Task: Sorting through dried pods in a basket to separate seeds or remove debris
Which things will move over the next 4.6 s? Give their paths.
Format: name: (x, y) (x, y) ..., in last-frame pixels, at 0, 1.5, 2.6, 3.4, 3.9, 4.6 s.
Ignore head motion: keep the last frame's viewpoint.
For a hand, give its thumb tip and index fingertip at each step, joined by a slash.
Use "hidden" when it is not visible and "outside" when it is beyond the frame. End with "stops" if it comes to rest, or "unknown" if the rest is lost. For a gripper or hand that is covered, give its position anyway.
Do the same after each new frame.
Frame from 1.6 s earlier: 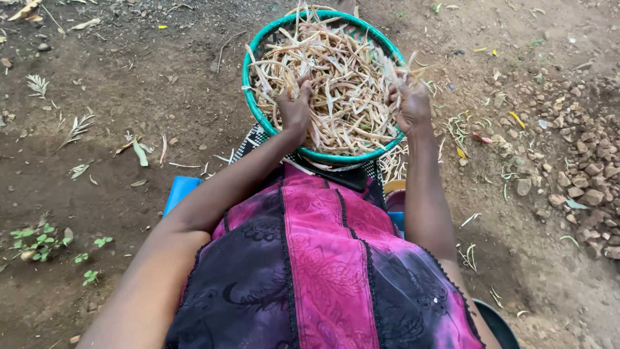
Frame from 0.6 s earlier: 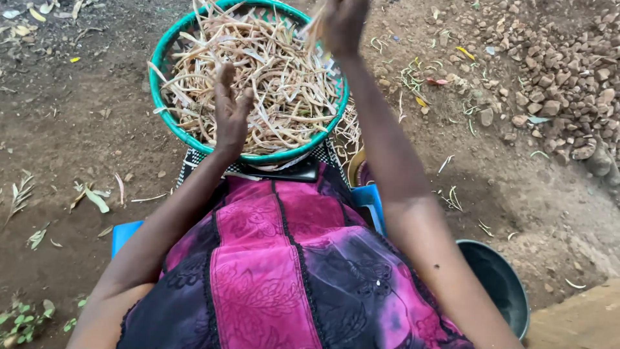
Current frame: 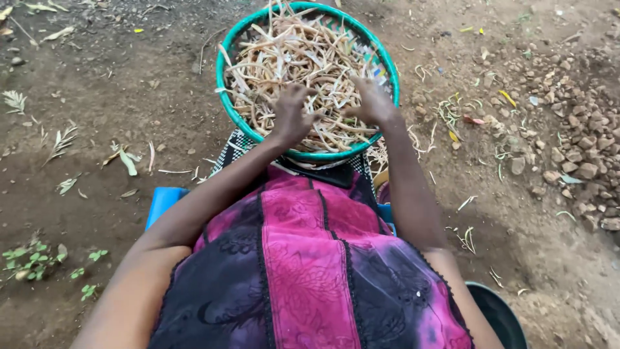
left hand: (321, 119)/(318, 95) (306, 88)/(305, 92) (311, 90)/(304, 88) (316, 94)/(311, 86) (318, 97)/(314, 89) (317, 98)/(316, 96)
right hand: (345, 118)/(349, 79) (301, 108)/(304, 111) (312, 103)/(308, 100) (312, 99)/(310, 101) (311, 101)/(310, 105) (320, 100)/(318, 102)

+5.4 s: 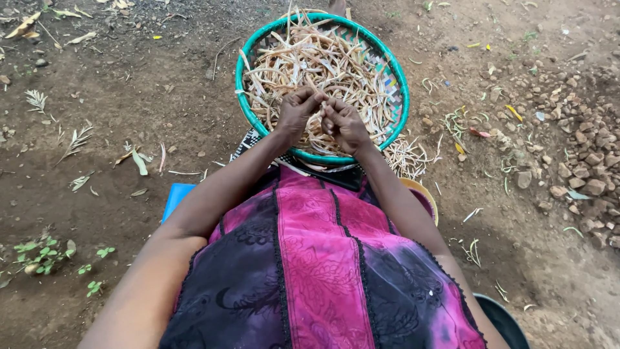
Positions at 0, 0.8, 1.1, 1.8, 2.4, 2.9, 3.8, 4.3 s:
left hand: (325, 92)/(325, 97) (324, 91)/(319, 99) (320, 99)/(318, 108) (316, 88)/(322, 94) (324, 91)/(330, 96) (327, 93)/(326, 89) (332, 106)/(329, 103) (327, 102)/(330, 96)
right hand: (326, 107)/(324, 108) (320, 106)/(325, 113) (320, 113)/(323, 117) (323, 106)/(320, 104) (328, 110)/(325, 111) (325, 99)/(325, 96) (334, 108)/(333, 110) (340, 97)/(338, 99)

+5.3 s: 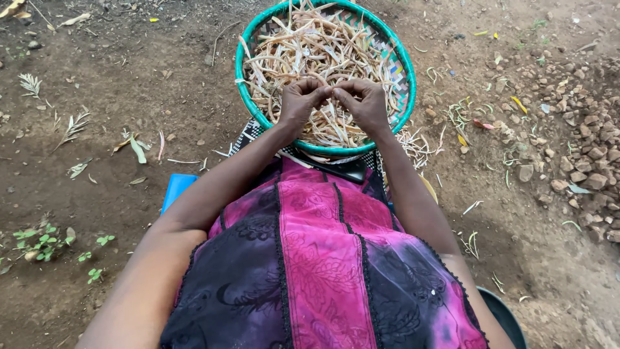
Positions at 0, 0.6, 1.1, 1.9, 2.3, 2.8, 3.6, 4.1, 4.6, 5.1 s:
dried bean pod: (327, 85) (334, 94) (332, 88) (332, 98) (334, 98) (331, 93) (331, 94) (328, 88) (331, 89) (333, 91)
left hand: (332, 88)/(326, 91) (338, 96)/(331, 97) (334, 89)/(328, 90) (334, 99)/(332, 100) (335, 97)/(334, 100) (335, 94)/(331, 95) (332, 95)/(330, 90) stops
right hand: (333, 87)/(334, 84) (335, 100)/(334, 98) (334, 91)/(334, 92) (331, 104)/(331, 103) (334, 100)/(334, 100) (335, 95)/(332, 97) (335, 99)/(334, 100) (335, 89)/(334, 93) (334, 98)/(333, 98) (333, 94)/(334, 96)

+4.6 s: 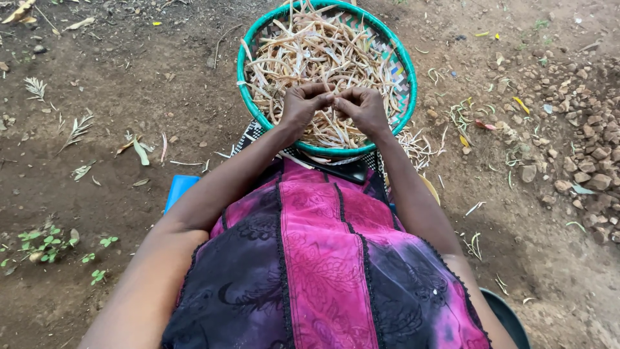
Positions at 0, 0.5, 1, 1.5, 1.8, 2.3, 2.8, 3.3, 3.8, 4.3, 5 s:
dried bean pod: (332, 91) (334, 93) (336, 96) (334, 90) (336, 95) (335, 98) (340, 100) (338, 92) (343, 105) (331, 91) (330, 97)
left hand: (335, 93)/(333, 85) (340, 96)/(334, 90) (333, 95)/(332, 92) (324, 80)/(327, 89) (336, 94)/(326, 100) (336, 102)/(333, 100) (337, 108)/(338, 109) (330, 98)/(333, 102) (335, 97)/(336, 104) (331, 85)/(331, 96) (333, 93)/(327, 101)
right hand: (335, 100)/(334, 100) (334, 95)/(335, 98) (339, 91)/(338, 93) (341, 90)/(338, 90) (332, 97)/(331, 103) (337, 95)/(340, 100) (357, 95)/(357, 97) (348, 86)/(346, 87) (344, 86)/(346, 99) (326, 102)/(327, 106) (325, 103)/(327, 105)

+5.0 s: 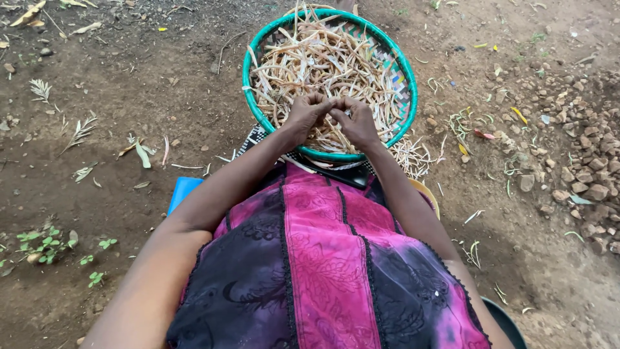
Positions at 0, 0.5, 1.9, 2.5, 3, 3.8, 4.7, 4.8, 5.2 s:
dried bean pod: (333, 103) (335, 103) (350, 106) (389, 77) hidden hidden hidden hidden hidden
left hand: (336, 99)/(330, 106) (332, 106)/(331, 106) (343, 104)/(343, 116) (333, 102)/(338, 108) (300, 89)/(307, 83) (305, 87)/(311, 78) (318, 123)/(321, 125) (321, 125)/(326, 119) (337, 108)/(342, 91)
right hand: (329, 108)/(330, 111) (335, 105)/(333, 100) (353, 101)/(357, 110) (383, 70)/(382, 83) (430, 67)/(464, 52) (367, 74)/(354, 51) (356, 88)/(343, 73) (348, 97)/(342, 84) (355, 62)/(359, 59)

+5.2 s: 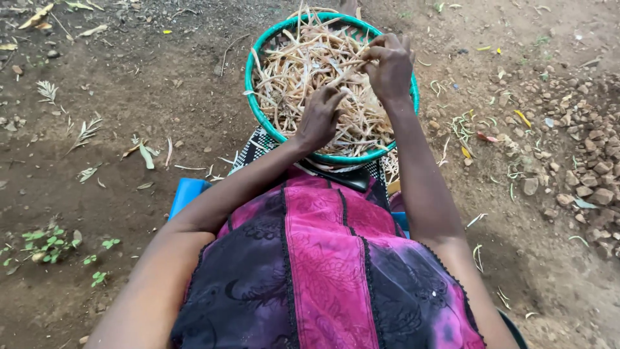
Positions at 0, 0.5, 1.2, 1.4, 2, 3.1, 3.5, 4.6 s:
long dried bean pod: (349, 74) (336, 92) (349, 97) (349, 101) (337, 100) stops
left hand: (342, 111)/(348, 94) (341, 89)/(337, 93) (349, 99)/(321, 68) (352, 100)/(343, 100) (337, 94)/(334, 98) (334, 93)/(333, 96) (342, 100)/(335, 98) (339, 101)/(327, 100)
right hand: (360, 65)/(364, 62) (335, 105)/(338, 98) (349, 98)/(350, 96) (342, 103)/(343, 101) (346, 98)/(339, 109) (341, 105)/(339, 103) (335, 113)/(338, 107) (335, 109)/(337, 106)

